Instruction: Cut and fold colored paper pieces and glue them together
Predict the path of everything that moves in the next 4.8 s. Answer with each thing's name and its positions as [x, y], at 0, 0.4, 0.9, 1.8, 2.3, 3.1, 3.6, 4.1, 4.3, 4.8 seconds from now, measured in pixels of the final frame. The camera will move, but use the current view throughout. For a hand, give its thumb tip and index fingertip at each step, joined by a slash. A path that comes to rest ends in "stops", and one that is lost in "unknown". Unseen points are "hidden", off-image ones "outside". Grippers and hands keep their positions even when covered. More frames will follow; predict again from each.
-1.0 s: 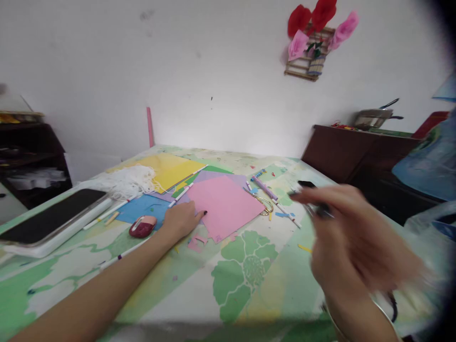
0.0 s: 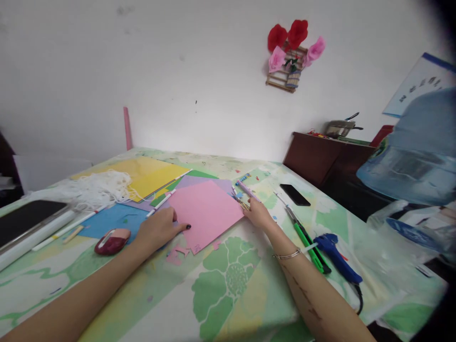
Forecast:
pink paper sheet: [204, 212] [204, 212] [204, 214] [205, 214] [199, 214] [206, 211] [206, 208] [204, 207] [207, 197] [209, 178]
gold-handled scissors: [242, 200] [245, 199] [243, 199] [243, 200] [235, 204] [241, 203] [244, 201] [248, 200] [250, 199] [259, 197]
left hand: [187, 221]/[175, 223] [181, 218]/[171, 221] [182, 216]/[172, 223] [189, 222]/[179, 225] [185, 220]/[176, 227] [190, 228]/[180, 213] [187, 217]/[175, 220] [184, 212]/[175, 222] [182, 208]/[174, 223] [187, 213]/[178, 191]
right hand: [245, 211]/[243, 206] [249, 205]/[249, 198] [240, 210]/[244, 206] [238, 211]/[242, 206] [228, 213]/[231, 210] [235, 211]/[241, 208] unknown

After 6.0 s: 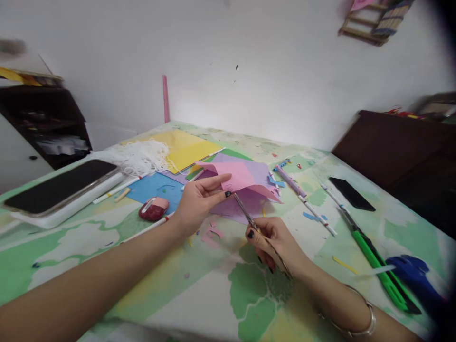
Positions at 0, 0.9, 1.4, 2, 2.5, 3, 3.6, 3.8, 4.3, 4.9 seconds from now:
pink paper sheet: [239, 178] [240, 180] [240, 179] [239, 178] [238, 177] [237, 177] [239, 179] [239, 179] [244, 186] [243, 186]
gold-handled scissors: [256, 229] [259, 227] [256, 227] [254, 226] [253, 224] [253, 223] [255, 222] [265, 223] [271, 227] [271, 228]
left hand: [232, 193]/[231, 175] [235, 196]/[235, 179] [238, 198]/[236, 181] [239, 197]/[235, 181] [237, 197]/[234, 181] [238, 196]/[235, 181] [238, 197]/[235, 181] [237, 197]/[236, 182] [234, 213]/[242, 198] [233, 212]/[240, 198]
right hand: [242, 235]/[255, 248] [244, 228]/[257, 243] [243, 224]/[250, 242] [242, 224]/[248, 242] [242, 222]/[247, 242] [244, 222]/[246, 241] [246, 223]/[247, 241] [254, 226]/[255, 242] [261, 235]/[271, 250] [263, 234]/[271, 249]

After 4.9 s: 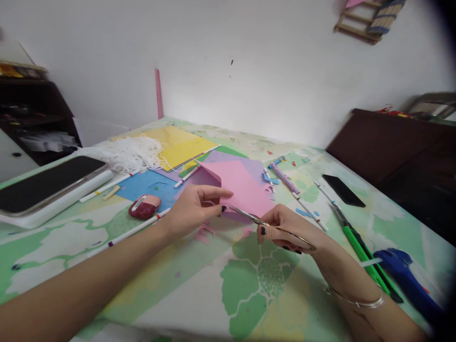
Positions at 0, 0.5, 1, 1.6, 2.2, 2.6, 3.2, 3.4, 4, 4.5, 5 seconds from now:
pink paper sheet: [237, 183] [243, 188] [248, 193] [248, 194] [244, 192] [238, 189] stops
gold-handled scissors: [264, 224] [268, 227] [269, 232] [269, 234] [292, 209] [290, 205] [306, 210] stops
purple paper tube with black dots: [285, 180] [285, 180] [285, 180] [285, 180] [285, 180] [285, 180] [286, 179] [289, 174] [234, 173] [237, 173] [240, 172]
small pink paper cutout: hidden [229, 210] [232, 217] [232, 220] [219, 202] hidden hidden hidden [223, 192] [227, 199] [231, 204]
left hand: [225, 209]/[233, 195] [232, 215]/[237, 202] [235, 223]/[242, 210] [233, 224]/[242, 211] [220, 207]/[228, 195] [199, 191]/[204, 182] [203, 185]/[214, 175] [210, 188]/[223, 181] [230, 195]/[231, 184] [234, 201]/[237, 181] [236, 207]/[239, 183]
right hand: [255, 230]/[264, 245] [259, 234]/[261, 245] [257, 241]/[264, 250] [258, 244]/[263, 250] [266, 210]/[272, 218] [284, 199]/[283, 204] [297, 192]/[295, 194] [298, 187]/[297, 185] [247, 202]/[249, 200] [245, 204]/[248, 200] [242, 205]/[248, 201]

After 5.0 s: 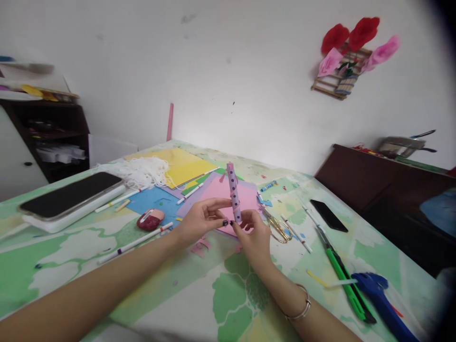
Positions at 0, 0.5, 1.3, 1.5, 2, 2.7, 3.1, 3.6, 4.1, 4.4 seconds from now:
gold-handled scissors: [274, 224] [274, 224] [274, 224] [274, 224] [274, 224] [274, 224] [274, 215] [283, 223] [279, 233] [275, 233]
purple paper tube with black dots: [234, 194] [238, 195] [232, 206] [231, 208] [240, 200] [282, 206] stops
small pink paper cutout: [226, 220] [228, 224] [228, 229] [227, 229] [223, 230] [224, 232] [226, 231] [224, 228] [224, 226] [223, 222]
left hand: [229, 222]/[234, 202] [231, 225]/[235, 207] [232, 231]/[236, 218] [230, 230]/[233, 220] [222, 234]/[229, 223] [223, 234]/[222, 232] [227, 231]/[224, 229] [226, 230]/[222, 228] [227, 225]/[222, 227] [224, 223]/[220, 226]
right hand: [235, 222]/[240, 219] [233, 222]/[235, 218] [232, 226]/[234, 223] [232, 227]/[233, 221] [255, 212]/[252, 207] [290, 211]/[290, 210] [273, 224]/[270, 220] [280, 226]/[275, 219] [274, 227]/[276, 224] [275, 221]/[275, 221]

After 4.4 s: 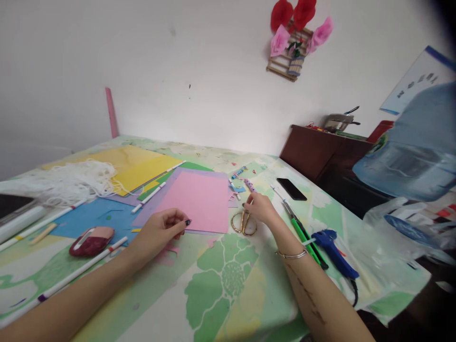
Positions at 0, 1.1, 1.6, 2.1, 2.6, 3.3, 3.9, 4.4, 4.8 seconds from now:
gold-handled scissors: [244, 219] [243, 219] [243, 219] [239, 221] [245, 222] [202, 216] [190, 232] [186, 232] [185, 232]
small pink paper cutout: [190, 221] [194, 228] [189, 225] [178, 213] [174, 207] [183, 214] [186, 217] stops
left hand: [190, 222]/[187, 226] [195, 228]/[191, 231] [193, 222]/[183, 227] [180, 208]/[172, 211] [175, 205]/[173, 206] [186, 214]/[183, 215] [188, 216]/[188, 219] stops
right hand: [246, 206]/[246, 206] [200, 228]/[199, 231] [275, 186]/[274, 187] [240, 209]/[244, 210] [251, 225]/[253, 215] [206, 225]/[216, 227] [192, 241]/[207, 247] stops

